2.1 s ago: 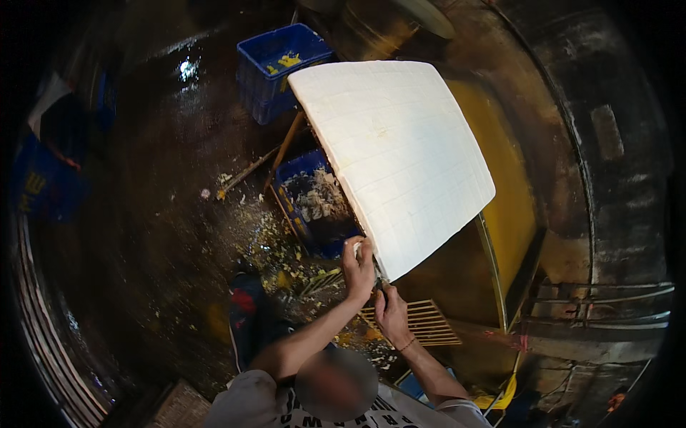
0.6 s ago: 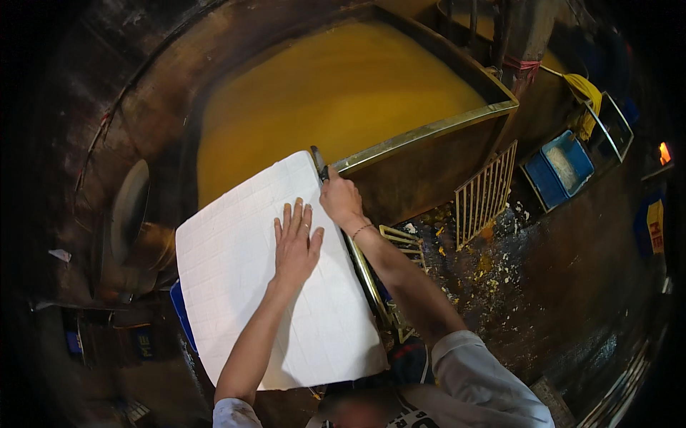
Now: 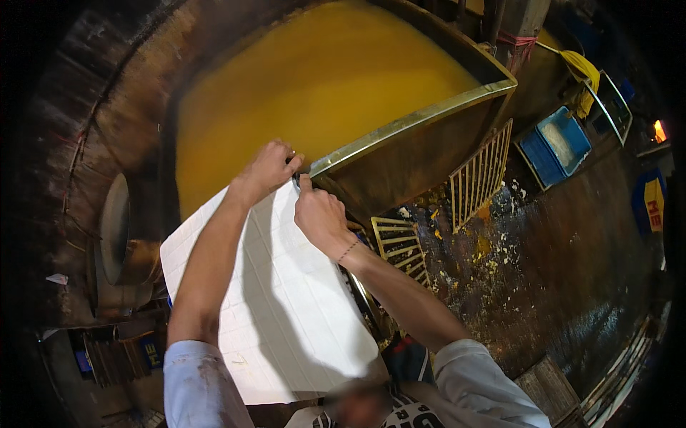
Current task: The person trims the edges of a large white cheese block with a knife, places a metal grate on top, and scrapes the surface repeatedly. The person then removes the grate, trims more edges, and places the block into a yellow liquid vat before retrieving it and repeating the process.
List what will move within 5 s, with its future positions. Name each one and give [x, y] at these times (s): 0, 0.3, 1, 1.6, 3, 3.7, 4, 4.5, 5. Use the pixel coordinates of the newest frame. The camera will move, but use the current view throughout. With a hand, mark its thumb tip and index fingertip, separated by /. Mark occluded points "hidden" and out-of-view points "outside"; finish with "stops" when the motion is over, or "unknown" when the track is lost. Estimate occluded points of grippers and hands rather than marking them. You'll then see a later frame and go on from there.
black-handled knife: [298, 180] [328, 239] [384, 346] [428, 378] [169, 286] [180, 290] [200, 335] [233, 396] outside
left hand: [299, 158]/[290, 158] [311, 202]/[305, 199] [372, 319]/[358, 313] [329, 387]/[338, 374] [176, 269]/[180, 255] [178, 255]/[183, 247] [187, 303]/[191, 301] [217, 361]/[220, 357] [292, 392]/[298, 396]
right hand: [305, 202]/[309, 179] [335, 262]/[338, 237] [393, 368]/[396, 344] [429, 408]/[430, 387] [174, 297]/[177, 293] [184, 302]/[184, 299] [203, 349]/[201, 343] [235, 405]/[233, 400] outside

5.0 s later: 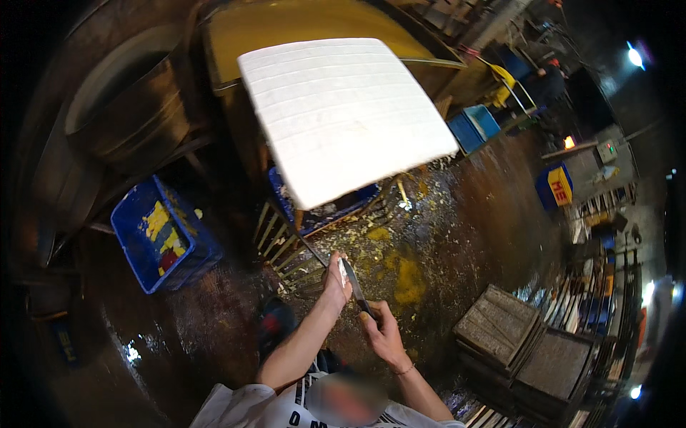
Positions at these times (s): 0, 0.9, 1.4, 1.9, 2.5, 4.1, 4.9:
black-handled knife: [357, 291] [429, 267] [497, 182] [481, 142] [441, 131] [447, 125] [463, 118]
slatted metal grate with dark crossbars: [284, 241] [316, 261] [437, 165] [393, 121] [351, 107] [350, 104] [356, 104]
left hand: [336, 250]/[342, 256] [320, 272]/[327, 264] [410, 162]/[397, 125] [318, 192]/[312, 194] [280, 147]/[265, 145] [317, 220]/[310, 222] [415, 132]/[404, 119]
right hand: [362, 315]/[364, 310] [430, 282]/[426, 273] [487, 195]/[483, 197] [480, 156]/[474, 160] [440, 142]/[437, 135] [442, 136]/[439, 130] [456, 115]/[448, 112]

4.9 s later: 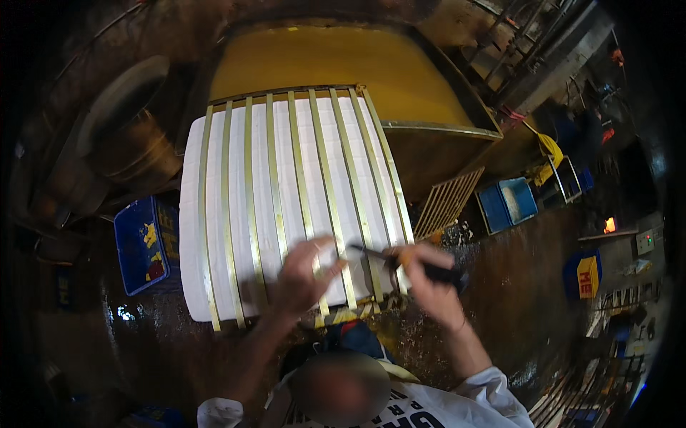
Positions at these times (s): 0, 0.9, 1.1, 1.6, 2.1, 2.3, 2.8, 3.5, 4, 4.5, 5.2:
black-handled knife: [413, 264] [427, 274] [425, 257] [357, 92] [365, 164] [333, 81] [353, 240] [328, 298] [282, 113] [263, 156] [256, 293]
left hand: [339, 265]/[330, 245] [294, 219]/[274, 177] [294, 219]/[273, 177] [304, 226]/[282, 182] [298, 221]/[272, 184] [311, 223]/[287, 182] [305, 221]/[278, 182] [299, 201]/[287, 179] [286, 208]/[282, 184] [220, 190]/[215, 165] [224, 186]/[221, 167]
right hand: [400, 260]/[393, 250] [409, 272]/[413, 269] [413, 253]/[415, 251] [343, 96]/[351, 96] [336, 165]/[345, 165] [321, 89]/[325, 87] [332, 241]/[340, 236] [321, 295]/[329, 292] [271, 128]/[280, 123] [248, 160]/[255, 159] [244, 293]/[253, 290]

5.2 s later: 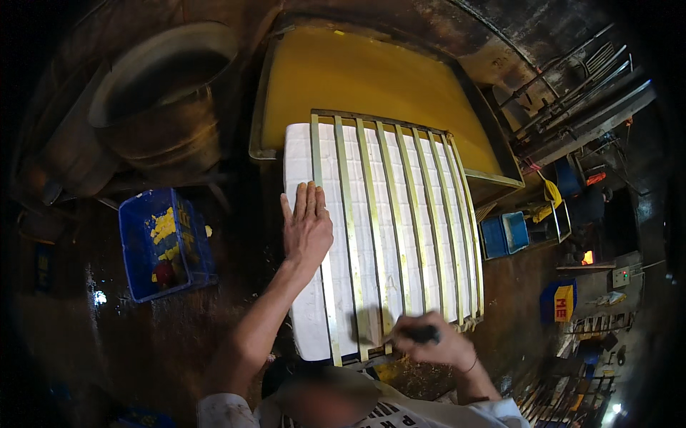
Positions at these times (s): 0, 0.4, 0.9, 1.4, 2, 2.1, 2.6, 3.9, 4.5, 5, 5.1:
black-handled knife: [409, 335] [357, 123] [391, 306] [322, 158] [362, 373] [421, 304] [401, 120] [322, 340] [405, 275] [542, 222] [543, 206]
slatted metal grate with dark crossbars: [394, 230] [394, 230] [394, 230] [394, 230] [394, 230] [394, 230] [376, 230] [272, 354] [366, 350] stops
slatted metal grate with yellow crossbars: hidden hidden hidden hidden hidden hidden hidden [391, 303] [418, 270] [525, 256] [529, 238]
left hand: [320, 214]/[315, 191] [328, 221]/[322, 195] [318, 213]/[310, 190] [326, 233]/[306, 201] [319, 371]/[274, 336] [326, 375]/[279, 346] [380, 360]/[380, 354] outside [358, 421]/[350, 418] [453, 335]/[447, 331] [452, 333]/[450, 330]
right hand: [397, 336]/[401, 332] [344, 126]/[350, 123] [365, 304]/[364, 297] [310, 166]/[315, 163] [359, 370]/[361, 367] [404, 295]/[404, 291] [401, 126]/[401, 121] [308, 331]/[314, 328] [408, 294]/[413, 285] [540, 223]/[529, 220] [543, 211]/[531, 200]

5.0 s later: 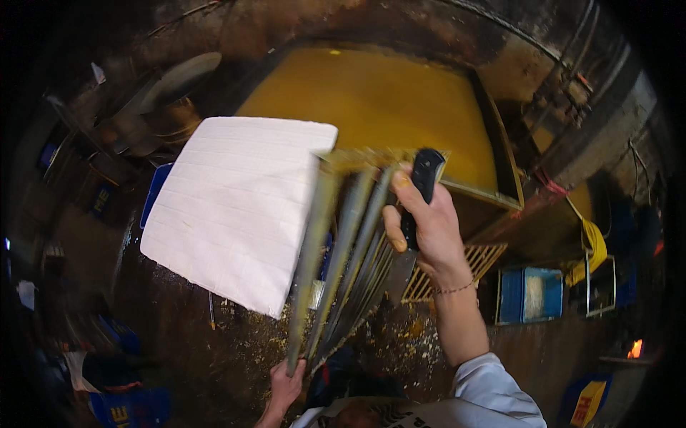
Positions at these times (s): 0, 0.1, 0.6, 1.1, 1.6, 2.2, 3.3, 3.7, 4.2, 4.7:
black-handled knife: [422, 187] [391, 139] [365, 133] [328, 121] [320, 122] [323, 122] [329, 113] [302, 46] [186, 103] [329, 98]
slatted metal grate with yellow crossbars: [348, 251] [324, 197] [224, 165] [234, 170] [232, 175] [233, 183] [230, 200] [235, 193] stops
left hand: [302, 364]/[296, 353] [280, 350]/[281, 347] [207, 282]/[205, 280] [218, 295]/[211, 300] [214, 300]/[201, 310] [216, 294]/[204, 305] [300, 313]/[298, 316] [251, 294]/[241, 308] [249, 176]/[209, 180] [248, 175]/[207, 180]
right hand: [391, 180]/[375, 179] [360, 138]/[350, 129] [356, 138]/[360, 144] [325, 131]/[317, 127] [319, 130]/[308, 123] [320, 132]/[310, 126] [322, 126]/[316, 121] [307, 34]/[295, 42] [182, 112]/[184, 112] [325, 104]/[328, 103]

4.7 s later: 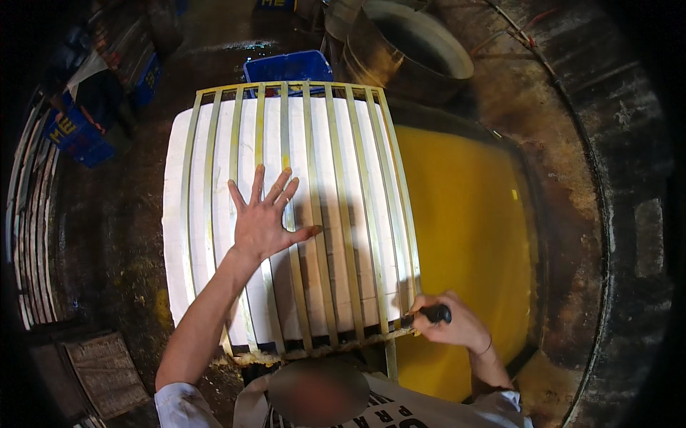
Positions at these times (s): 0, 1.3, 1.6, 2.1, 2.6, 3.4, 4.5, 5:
black-handled knife: [427, 316] [351, 146] [386, 311] [323, 176] [307, 106] [263, 112] [233, 152] [201, 125]
left hand: [314, 235]/[291, 181] [317, 239]/[293, 186] [316, 234]/[293, 182] [314, 226]/[294, 182] [224, 195]/[216, 166] [204, 203]/[195, 176] stops
right hand: [418, 314]/[421, 314] [334, 156]/[343, 159] [362, 313]/[360, 303] [307, 178]/[315, 181] [283, 114]/[290, 113] [242, 120]/[251, 117] [216, 160]/[227, 157] [184, 136]/[195, 131]

